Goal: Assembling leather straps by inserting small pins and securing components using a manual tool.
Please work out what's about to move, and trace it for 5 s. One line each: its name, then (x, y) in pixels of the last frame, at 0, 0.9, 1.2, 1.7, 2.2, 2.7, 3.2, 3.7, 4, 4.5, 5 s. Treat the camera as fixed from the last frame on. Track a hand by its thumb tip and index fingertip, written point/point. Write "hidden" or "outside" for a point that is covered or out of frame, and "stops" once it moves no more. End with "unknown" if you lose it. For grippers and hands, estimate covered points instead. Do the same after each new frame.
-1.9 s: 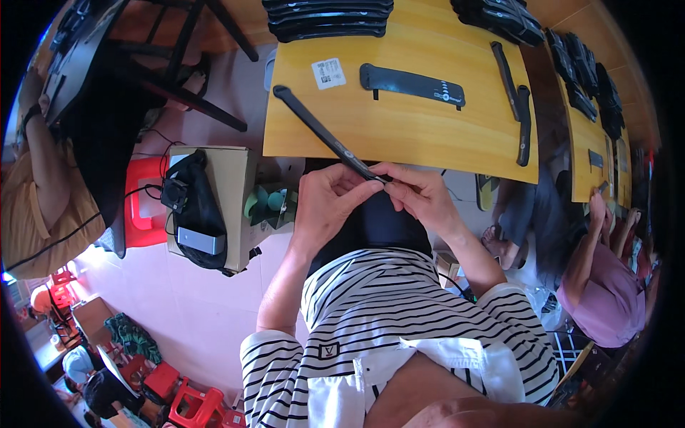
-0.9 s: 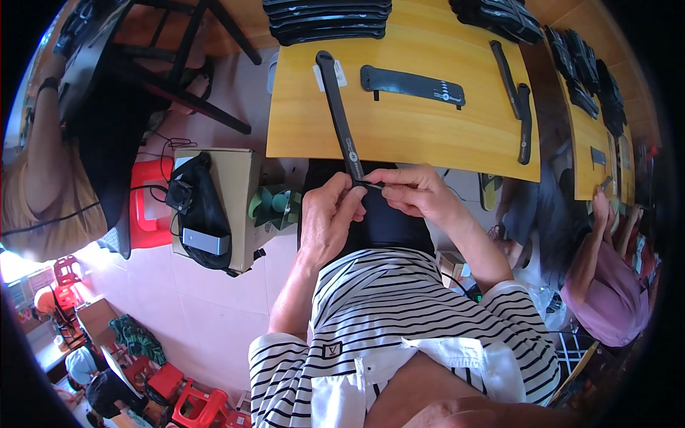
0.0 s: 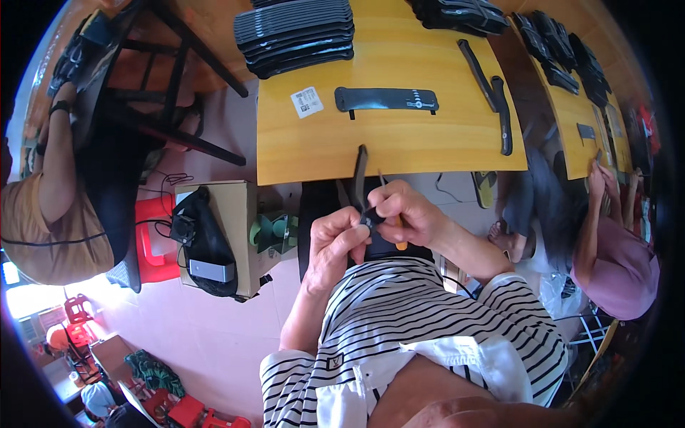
black strap bundle with white logo: (360, 187) (394, 166) (430, 153) (420, 160) (293, 139) (290, 129) stops
black strap with white logo: hidden (403, 186) (449, 116) (460, 46) (452, 41) (399, 156) (396, 156) (392, 116) (390, 110) stops
small orange-handled screwdriver: (394, 217) (420, 196) (470, 122) (478, 29) (529, 66) (484, 145) (467, 146) (461, 121) (457, 115) stops
left hand: (362, 227)/(361, 241) (397, 190)/(394, 214) (413, 178)/(407, 203) (383, 229)/(370, 252) (288, 177)/(301, 199) (364, 195)/(364, 177) (355, 159)/(351, 144) (339, 120)/(336, 115) (336, 113)/(334, 111) stops
right hand: (378, 213)/(393, 225) (405, 176)/(415, 194) (461, 89)/(474, 109) outside/(493, 16) (511, 34)/(516, 52) (461, 149)/(455, 142) (445, 156)/(444, 146) (441, 122)/(440, 122) (436, 113)/(437, 114) stops

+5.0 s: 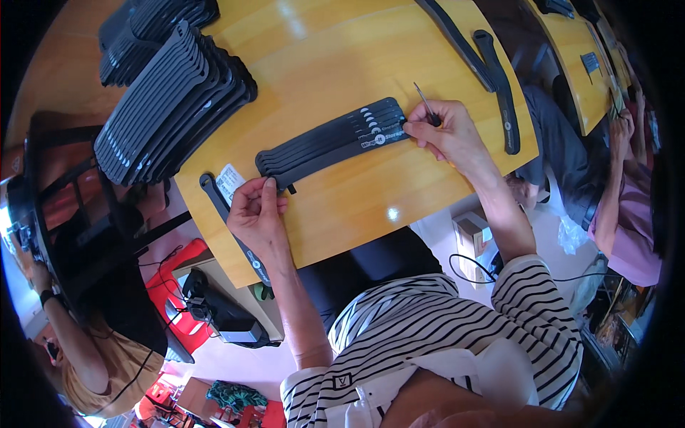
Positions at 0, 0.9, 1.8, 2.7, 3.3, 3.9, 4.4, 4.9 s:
black strap bundle with white logo: (229, 223) (229, 223) (229, 223) (229, 223) (229, 223) (236, 225) (272, 253) (275, 280)
black strap with white logo: (337, 155) (336, 156) (334, 157) (336, 155) (332, 154) (321, 179) stops
small orange-handled screwdriver: (433, 119) (431, 119) (434, 118) (429, 116) (427, 106) (397, 230) (358, 289) (377, 299)
left hand: (268, 180)/(265, 179) (268, 179)/(264, 181) (271, 176)/(268, 179) (269, 174)/(266, 178) (259, 170)/(260, 172) (269, 257)/(259, 250) (306, 274)/(311, 259) (293, 291)/(302, 275)
right hand: (405, 126)/(410, 129) (404, 124)/(411, 128) (405, 122)/(412, 126) (400, 121)/(409, 127) (402, 113)/(413, 115) (371, 236)/(375, 235) (331, 284)/(335, 275) (359, 288)/(342, 280)

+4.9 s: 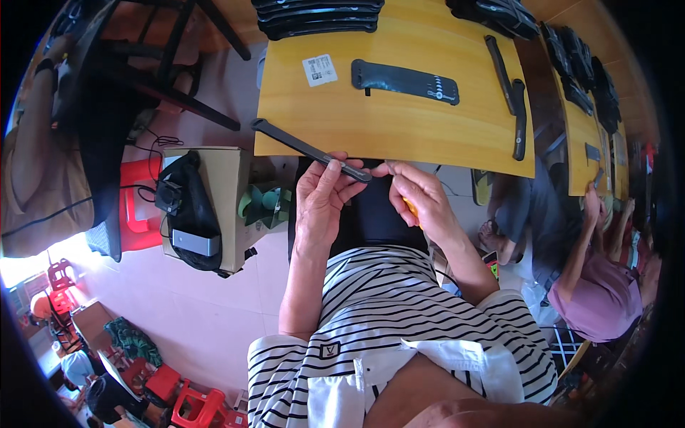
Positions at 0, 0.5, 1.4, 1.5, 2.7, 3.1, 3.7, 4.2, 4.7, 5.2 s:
black strap bundle with white logo: (312, 152) (310, 150) (290, 165) (288, 170) (311, 129) (318, 134) (314, 130) (312, 127) (317, 124) (303, 143)
small orange-handled screwdriver: (406, 200) (392, 199) (388, 189) (385, 190) (395, 204) (397, 206) (401, 206) (405, 207) (407, 208) (393, 199)
left hand: (331, 162)/(344, 155) (333, 161)/(345, 152) (356, 164)/(343, 156) (354, 164)/(341, 157) (352, 163)/(357, 160) (351, 163)/(361, 162) (360, 164)/(363, 159) (363, 167)/(364, 161) (370, 174)/(366, 166) (367, 176)/(364, 165)
right hand: (400, 175)/(379, 173) (388, 200)/(372, 168) (383, 195)/(370, 162) (379, 194)/(367, 161) (383, 192)/(365, 173) (385, 194)/(367, 171) (390, 193)/(370, 170) (393, 191)/(372, 172) (396, 195)/(376, 175) (388, 197)/(374, 173)

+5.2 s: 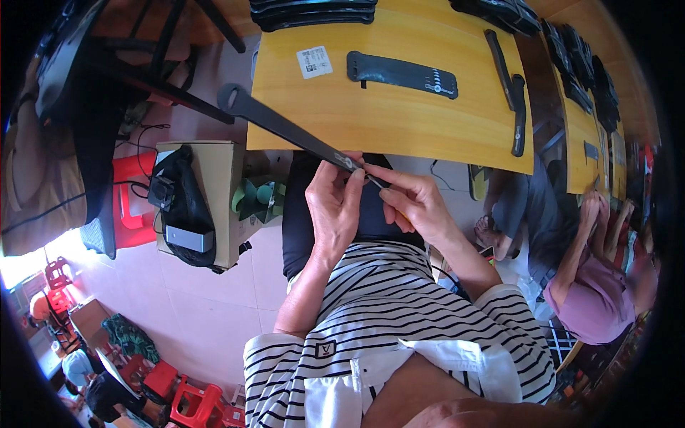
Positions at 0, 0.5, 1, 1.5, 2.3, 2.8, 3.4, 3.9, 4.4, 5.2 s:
black strap bundle with white logo: (296, 136) (286, 153) (291, 179) (286, 181) (287, 159) (290, 154) (292, 182) (292, 191) (298, 157) (295, 134)
small orange-handled screwdriver: (390, 194) (381, 191) (370, 179) (365, 176) (389, 187) (391, 188) (378, 180) (371, 174) (378, 179) (376, 178)
left hand: (363, 170)/(359, 159) (353, 160)/(351, 154) (351, 156)/(346, 148) (341, 152)/(337, 144) (347, 151)/(347, 149) (344, 150)/(349, 151) (352, 158)/(353, 153) (343, 158)/(346, 151) (351, 164)/(355, 160) (345, 165)/(350, 167)
right hand: (384, 193)/(370, 167) (378, 196)/(366, 168) (369, 180)/(364, 150) (363, 178)/(357, 146) (378, 174)/(363, 155) (379, 174)/(361, 157) (372, 181)/(362, 156) (372, 176)/(358, 153) (376, 180)/(361, 170) (372, 184)/(360, 174)

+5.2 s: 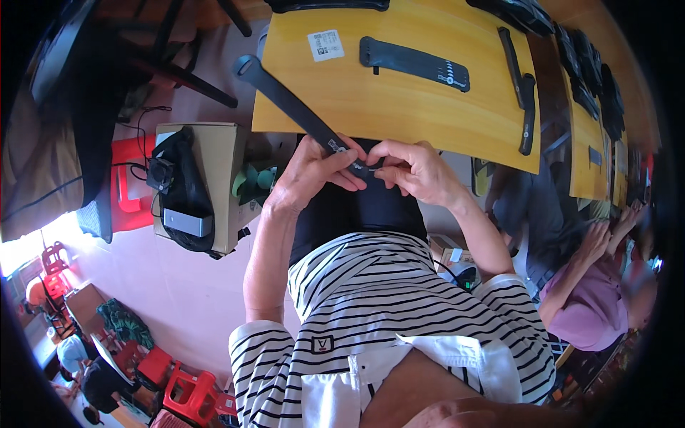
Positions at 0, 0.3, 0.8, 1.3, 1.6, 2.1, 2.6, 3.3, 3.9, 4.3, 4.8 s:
black strap bundle with white logo: (304, 117) (310, 111) (331, 114) (343, 108) (343, 110) (411, 121) (431, 122) (442, 129) (379, 162) (301, 73) (300, 74)
black strap with white logo: hidden hidden hidden hidden hidden (418, 155) (414, 158) (421, 153) (584, 45) (568, 56) (473, 76)
small orange-handled screwdriver: (385, 166) (383, 178) (397, 179) (393, 185) (377, 187) (439, 181) (439, 174) (449, 163) (588, 84) (595, 103) (570, 123)
left hand: (355, 150)/(360, 152) (349, 136)/(360, 157) (373, 169)/(358, 173) (354, 174)/(345, 190) (345, 198)/(329, 212) (377, 181)/(373, 208) (388, 167)/(384, 199) (408, 170)/(396, 202) (313, 203)/(313, 235) (282, 113)/(300, 144) (306, 127)/(307, 145)
right hand: (381, 172)/(369, 161) (381, 179)/(364, 164) (384, 171)/(366, 155) (381, 176)/(360, 163) (352, 210)/(368, 190) (430, 133)/(443, 164) (435, 141)/(444, 161) (422, 154)/(433, 164) (582, 44)/(579, 53) (594, 61)/(587, 69) (544, 114)/(543, 111)

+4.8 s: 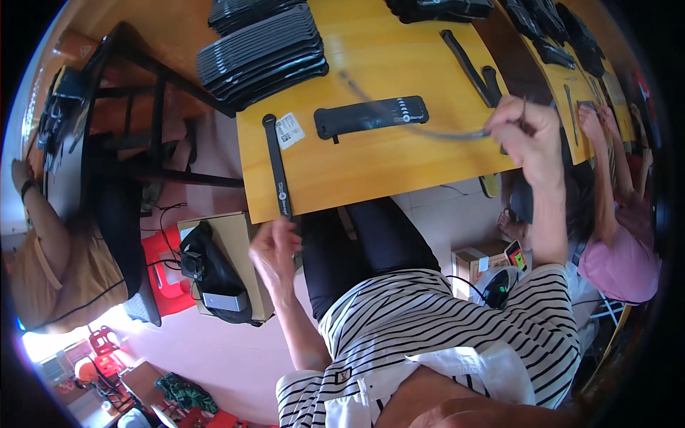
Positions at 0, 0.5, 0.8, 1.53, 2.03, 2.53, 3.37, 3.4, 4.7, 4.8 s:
black strap with white logo: (407, 126) (390, 221) (394, 207) (380, 139) (376, 133) stops
small orange-handled screwdriver: (522, 125) (466, 186) (466, 179) (458, 131) (450, 123) stops
left hand: (287, 219)/(297, 227) (315, 204)/(359, 186) (350, 225)/(359, 206) (326, 145)/(325, 143) (320, 138)/(319, 139) stops
right hand: (491, 130)/(490, 126) (445, 197)/(442, 189) (445, 184)/(440, 177) (435, 132)/(437, 134) (430, 123)/(432, 128) stops

